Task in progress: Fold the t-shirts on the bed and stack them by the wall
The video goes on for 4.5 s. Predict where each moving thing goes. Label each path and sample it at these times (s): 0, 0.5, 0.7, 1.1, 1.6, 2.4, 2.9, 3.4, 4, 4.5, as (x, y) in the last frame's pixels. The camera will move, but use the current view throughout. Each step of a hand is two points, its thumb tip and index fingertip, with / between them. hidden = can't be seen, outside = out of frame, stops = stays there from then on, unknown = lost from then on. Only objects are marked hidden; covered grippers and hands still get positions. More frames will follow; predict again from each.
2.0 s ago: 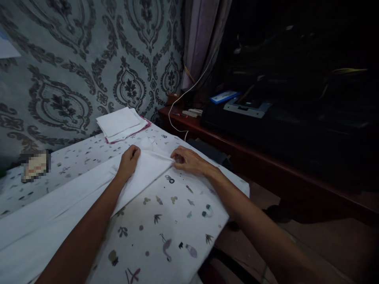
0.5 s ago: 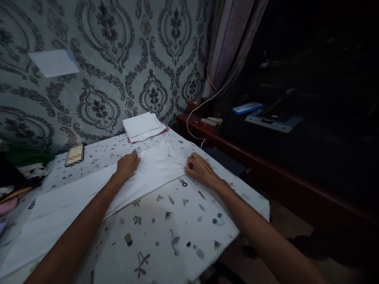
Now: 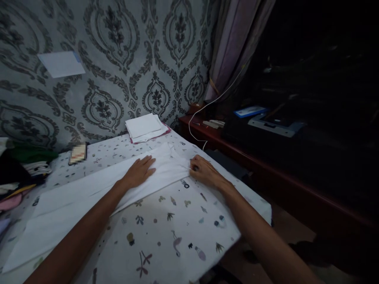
white t-shirt: (115, 180) (106, 190) (104, 187) (108, 187) (107, 190) (109, 194) (112, 192) (112, 192) (112, 192) (104, 189)
left hand: (155, 169)/(155, 160) (153, 169)/(154, 160) (149, 168)/(149, 158) (148, 168)/(147, 159) (143, 159)/(141, 157) (179, 177)/(177, 176) (177, 168)/(177, 170) (177, 169)/(177, 172) (184, 177)/(186, 172) (141, 161)/(141, 161)
right hand: (192, 171)/(194, 172) (156, 171)/(154, 160) (160, 173)/(162, 160) (183, 169)/(184, 159) (192, 163)/(188, 168) (195, 168)/(194, 170) (191, 171)/(191, 168) (192, 165)/(189, 166) (198, 171)/(193, 171) (177, 170)/(172, 165)

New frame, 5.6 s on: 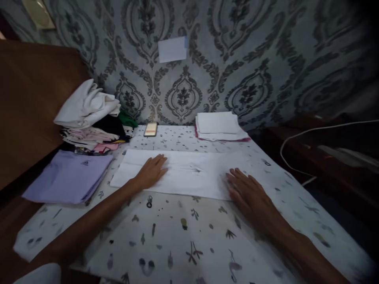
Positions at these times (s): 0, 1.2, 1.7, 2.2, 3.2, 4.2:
white t-shirt: (187, 174) (189, 173) (187, 173) (188, 171) (208, 175) (205, 174)
left hand: (167, 169)/(167, 160) (117, 165)/(124, 157) (129, 154)/(127, 152) (135, 144)/(137, 139) (191, 152)/(188, 151) (173, 173)/(174, 162)
right hand: (230, 191)/(223, 174) (111, 194)/(110, 190) (114, 186)/(112, 183) (125, 177)/(122, 172) (190, 187)/(185, 172) (181, 155)/(177, 150)

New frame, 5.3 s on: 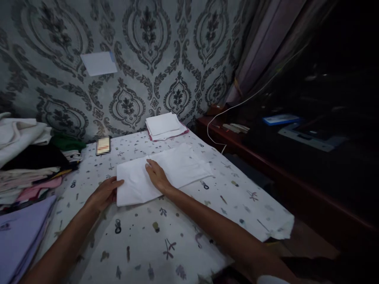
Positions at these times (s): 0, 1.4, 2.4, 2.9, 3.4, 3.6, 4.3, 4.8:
white t-shirt: (166, 172) (183, 166) (189, 163) (183, 166) (182, 166) (182, 165) (187, 164) (188, 165)
left hand: (125, 181)/(126, 177) (181, 163)/(179, 154) (202, 163)/(196, 154) (167, 148)/(164, 150) (163, 148)/(160, 150) (163, 156)/(160, 160) (178, 183)/(169, 185) (174, 195)/(172, 198)
right hand: (145, 164)/(144, 159) (190, 146)/(172, 147) (205, 135)/(197, 138) (182, 151)/(179, 147) (182, 152)/(181, 146) (182, 152)/(180, 146) (182, 181)/(174, 168) (179, 193)/(172, 173)

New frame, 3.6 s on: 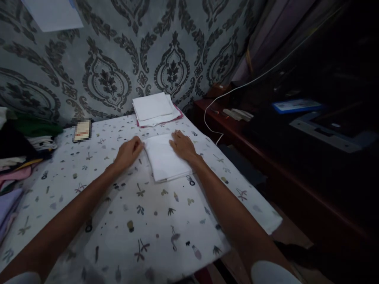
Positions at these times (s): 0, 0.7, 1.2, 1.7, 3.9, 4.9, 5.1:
white t-shirt: (168, 157) (174, 181) (179, 190) (181, 179) (149, 96) (133, 105) (101, 114)
left hand: (146, 147)/(142, 152) (160, 178)/(151, 179) (154, 192)/(152, 194) (160, 158)/(159, 148) (143, 109)/(137, 105) (136, 150)/(138, 142) (95, 194)/(105, 180)
right hand: (171, 142)/(170, 135) (165, 176)/(157, 161) (160, 190)/(155, 167) (170, 163)/(167, 152) (167, 106)/(170, 102) (152, 105)/(155, 99) (144, 123)/(144, 119)

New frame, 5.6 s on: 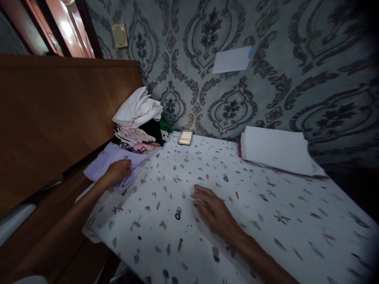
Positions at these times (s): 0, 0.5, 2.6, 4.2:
lavender Adidas t-shirt: (115, 166) (182, 185) (204, 195) (187, 206)
left hand: (129, 167)/(128, 170) (186, 239)/(188, 251) (161, 121)/(160, 123) (146, 179)/(149, 177)
right hand: (195, 200)/(189, 197) (204, 189)/(200, 183) unknown

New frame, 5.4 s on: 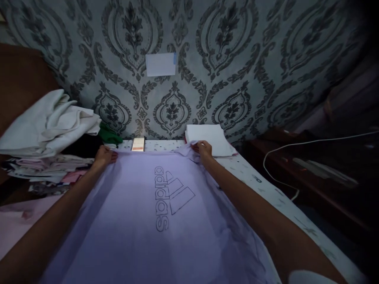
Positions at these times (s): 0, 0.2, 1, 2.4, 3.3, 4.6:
lavender Adidas t-shirt: (155, 209) (151, 209) (150, 208) (169, 204) (171, 227) (166, 226)
right hand: (196, 143)/(197, 142) (198, 147)/(199, 143) (241, 210)/(246, 211) (272, 214)/(269, 214) outside (269, 219)/(272, 206)

